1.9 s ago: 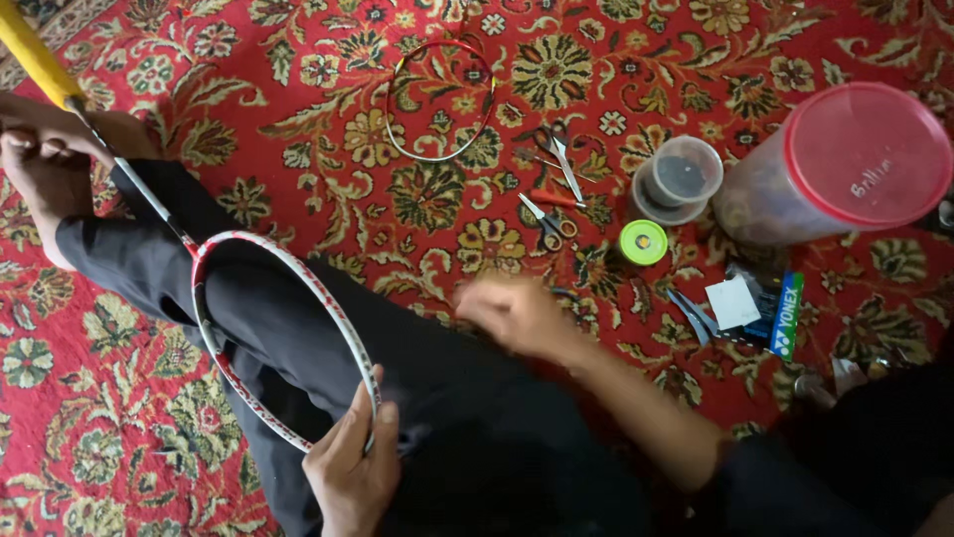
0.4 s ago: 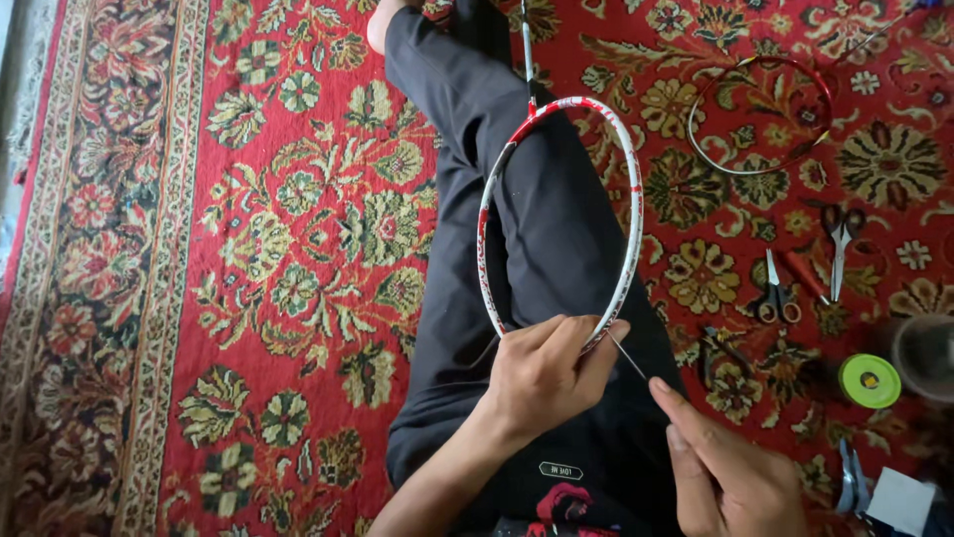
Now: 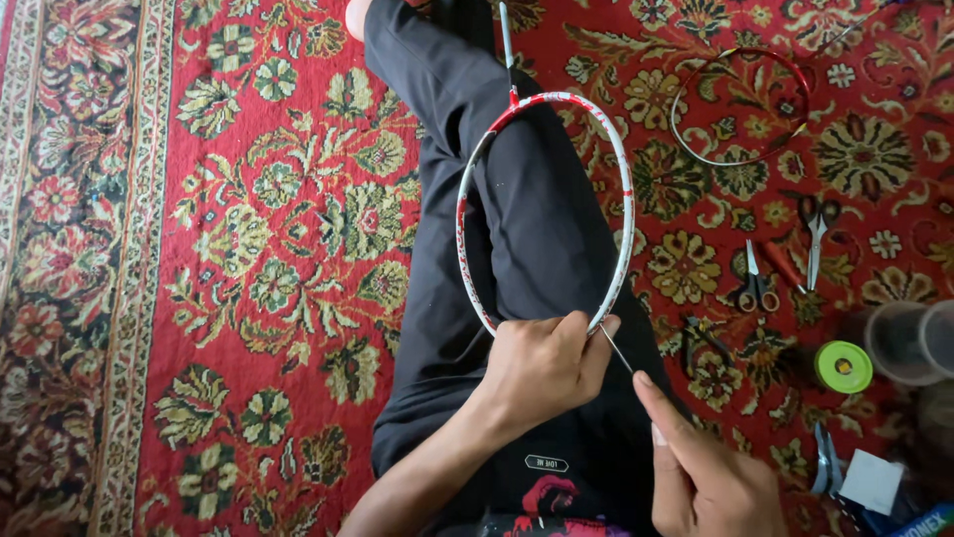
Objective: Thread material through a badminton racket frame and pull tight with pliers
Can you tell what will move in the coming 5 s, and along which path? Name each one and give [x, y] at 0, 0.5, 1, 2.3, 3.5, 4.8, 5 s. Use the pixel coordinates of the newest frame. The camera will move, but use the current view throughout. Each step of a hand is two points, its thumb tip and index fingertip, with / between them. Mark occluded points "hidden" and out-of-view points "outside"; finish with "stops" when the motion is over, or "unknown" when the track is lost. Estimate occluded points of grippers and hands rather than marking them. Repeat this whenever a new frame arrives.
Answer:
red and white badminton racket: [516, 107] [516, 108] [509, 107] [536, 99] [543, 110] [587, 79] [595, 75]
thin metal awl: [620, 357] [640, 359] [655, 370] [632, 354] [683, 235] hidden hidden
left hand: [610, 321]/[569, 353] [609, 327]/[573, 344] [614, 320]/[573, 346] [615, 324]/[565, 359] [613, 338]/[581, 348] [507, 341]/[535, 281] [547, 352]/[599, 349]
right hand: [657, 430]/[639, 382] [672, 395]/[641, 353] [692, 400]/[686, 462] [681, 425]/[652, 379] [658, 271]/[666, 261] [644, 252]/[655, 227] [627, 258]/[634, 234]

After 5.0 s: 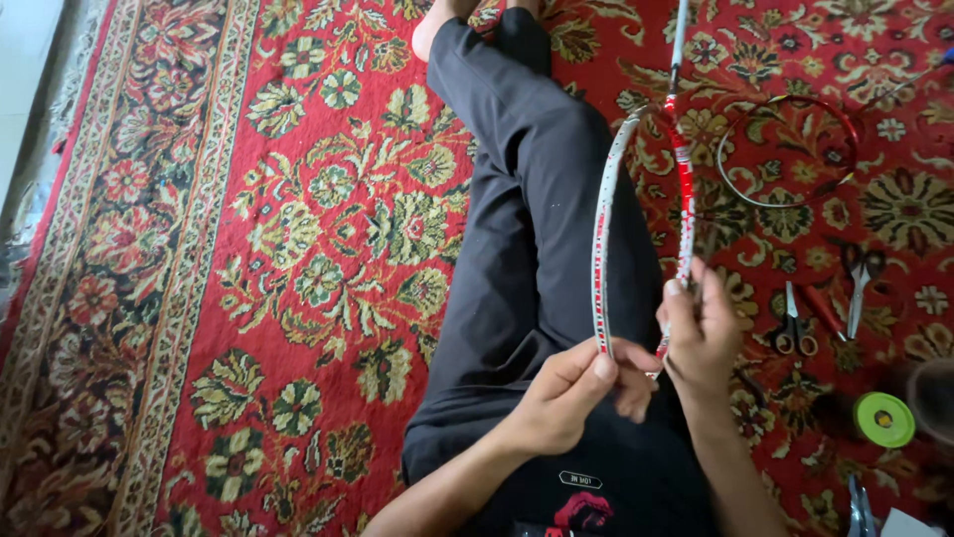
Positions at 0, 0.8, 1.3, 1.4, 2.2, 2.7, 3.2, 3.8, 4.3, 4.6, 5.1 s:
red and white badminton racket: [669, 109] [579, 121] [575, 134] [576, 135] [577, 149] [597, 146] [584, 140] [571, 155] [568, 162] [569, 169] [573, 173]
thin metal awl: hidden [688, 368] [659, 359] [661, 361] [669, 362] [692, 372] [722, 371] [656, 377] [662, 379] [667, 384] [687, 390]
left hand: [610, 362]/[658, 365] [625, 352]/[644, 316] [637, 347]/[645, 321] [641, 347]/[646, 321] [640, 361]/[628, 335] [646, 356]/[633, 335] [643, 352]/[638, 348] [631, 359]/[589, 391] [636, 362]/[596, 395] [644, 372]/[608, 396] [654, 379]/[616, 386]
right hand: [677, 284]/[685, 262] [737, 440]/[720, 402] [697, 426]/[684, 383] [697, 427]/[687, 386] [711, 399]/[682, 366] [727, 402]/[717, 409] [771, 431]/[757, 423] [707, 434]/[684, 397] [717, 436]/[691, 395] [721, 444]/[692, 406] [728, 426]/[694, 399]

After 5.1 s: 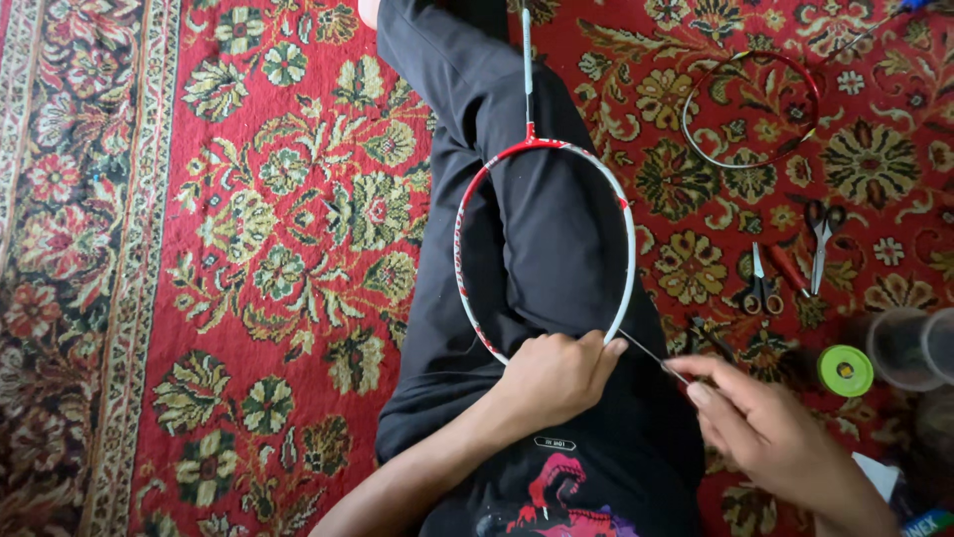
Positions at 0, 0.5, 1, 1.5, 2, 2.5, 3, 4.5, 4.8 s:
red and white badminton racket: [531, 142] [521, 133] [518, 137] [519, 145] [521, 151] [528, 139] [512, 144] [509, 152] [507, 154]
thin metal awl: [656, 359] [656, 346] [627, 349] [637, 348] [657, 344] [703, 351] [623, 343] [633, 325] [654, 321]
left hand: [623, 351]/[586, 360] [604, 340]/[557, 374] [604, 337]/[556, 376] [608, 349]/[567, 381] [619, 353]/[578, 371] [610, 359]/[627, 306] [591, 342]/[601, 359] [613, 345]/[593, 351] [618, 342]/[591, 347]
right hand: [697, 392]/[664, 367] [707, 401]/[687, 361] [681, 399]/[657, 366] [701, 393]/[666, 358] [702, 373]/[668, 337] [766, 396]/[747, 358] [684, 396]/[655, 361] [702, 377]/[656, 329] [700, 343]/[658, 317]

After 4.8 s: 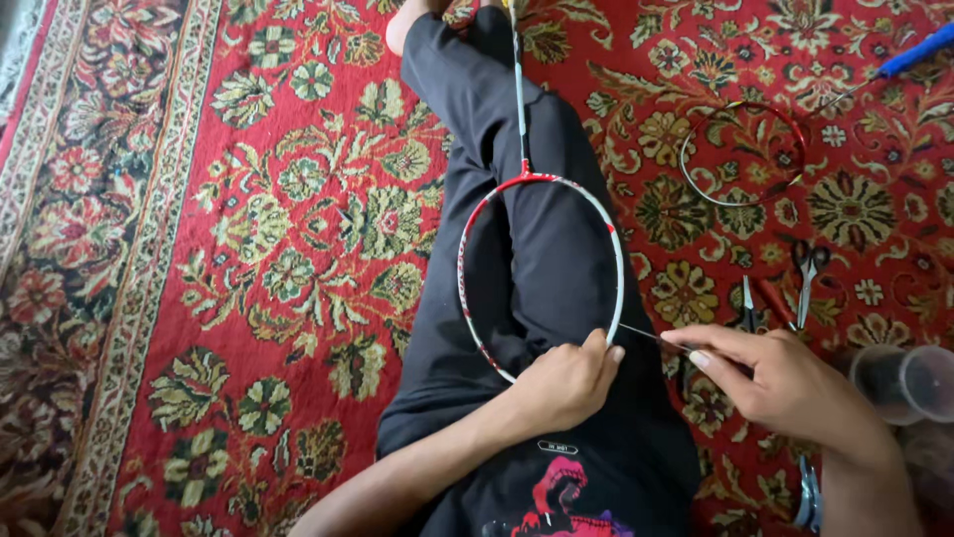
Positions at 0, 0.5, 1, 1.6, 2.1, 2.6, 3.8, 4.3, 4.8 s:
red and white badminton racket: [526, 176] [523, 175] [574, 161] [558, 171] [565, 171] [568, 172] [568, 185] [589, 183] [677, 183]
thin metal awl: [656, 339] [678, 344] [669, 336] [655, 325] [632, 352] [632, 357] [678, 261] [647, 228] [736, 292]
left hand: [621, 357]/[594, 362] [621, 353]/[596, 359] [619, 376]/[597, 370] [600, 350]/[610, 311] [598, 347]/[612, 336] [599, 351]/[607, 331] [609, 358]/[610, 334] [563, 329]/[568, 303] [477, 313]/[506, 299]
right hand: [699, 361]/[660, 335] [732, 350]/[714, 385] [643, 319]/[625, 312] [684, 382]/[675, 355] [683, 413]/[659, 371] [680, 415]/[653, 370] [667, 313]/[687, 337] [639, 270]/[646, 242] [698, 293]/[713, 267]

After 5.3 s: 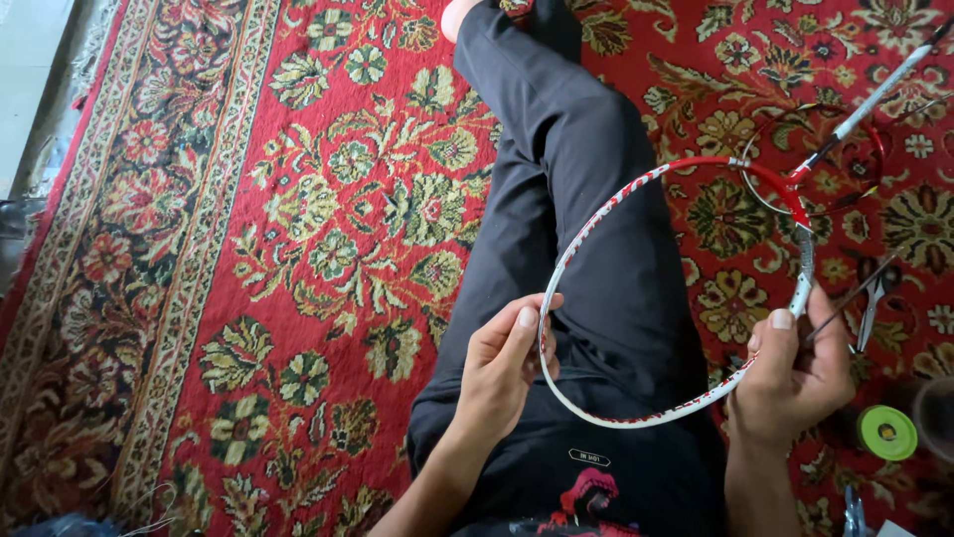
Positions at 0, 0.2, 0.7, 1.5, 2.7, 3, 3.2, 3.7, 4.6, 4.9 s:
red and white badminton racket: [787, 185] [788, 186] [809, 186] [790, 123] [709, 133] [671, 120] [597, 147] [583, 158] stops
thin metal awl: [842, 301] [841, 303] [856, 321] [878, 265] [799, 158] [738, 299] [702, 382] [657, 369] stops
left hand: [532, 313]/[562, 301] [528, 305]/[567, 292] [534, 297]/[569, 270] [527, 251]/[559, 233] [668, 390]/[686, 355] [648, 372]/[654, 341] [630, 359]/[635, 326] [634, 349]/[640, 385] [638, 351]/[633, 388] [639, 351]/[626, 389]
right hand: [785, 314]/[811, 284] [784, 315]/[812, 283] [795, 323]/[826, 290] [817, 273]/[850, 234] [769, 210]/[767, 175] [787, 334]/[751, 305] [745, 444]/[746, 395] [709, 428]/[686, 390] stops

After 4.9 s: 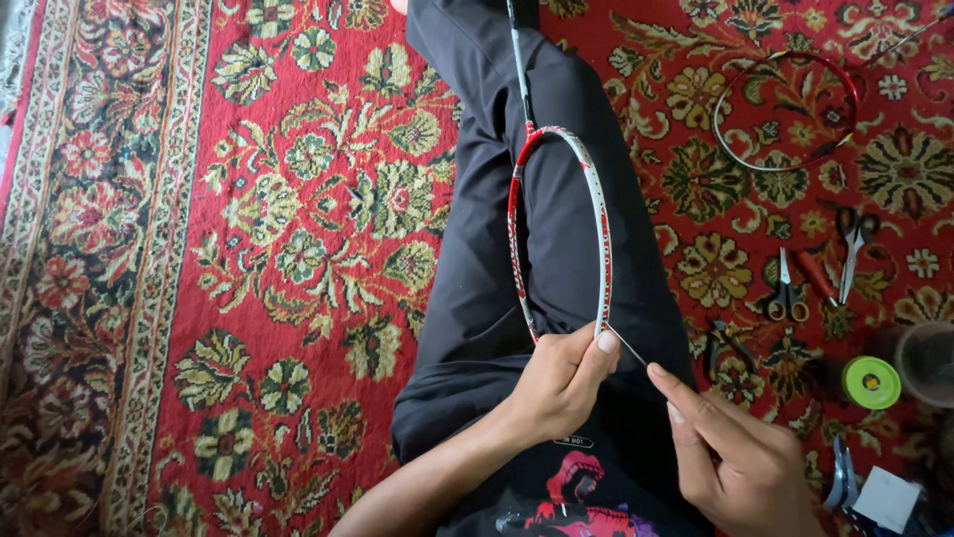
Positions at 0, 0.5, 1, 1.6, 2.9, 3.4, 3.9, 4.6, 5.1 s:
red and white badminton racket: [532, 136] [522, 146] [534, 156] [538, 150] [622, 87] [617, 81] [613, 106] [673, 71] [865, 49]
thin metal awl: [632, 349] [646, 335] [674, 338] hidden hidden hidden hidden hidden hidden
yellow and black pliers: [723, 343] [723, 343] [723, 343] [723, 343] [901, 403] hidden hidden [736, 271] [766, 314]
left hand: [609, 333]/[601, 372] [632, 333]/[603, 366] [653, 352]/[618, 370] [654, 346]/[622, 368] [627, 336]/[591, 352] [619, 336]/[588, 350] [628, 352]/[590, 362] [466, 367]/[485, 302] [425, 250]/[449, 330]
right hand: [679, 404]/[657, 367] [712, 397]/[669, 346] [739, 365]/[689, 340] [786, 352]/[767, 378] [837, 382]/[864, 389] unknown

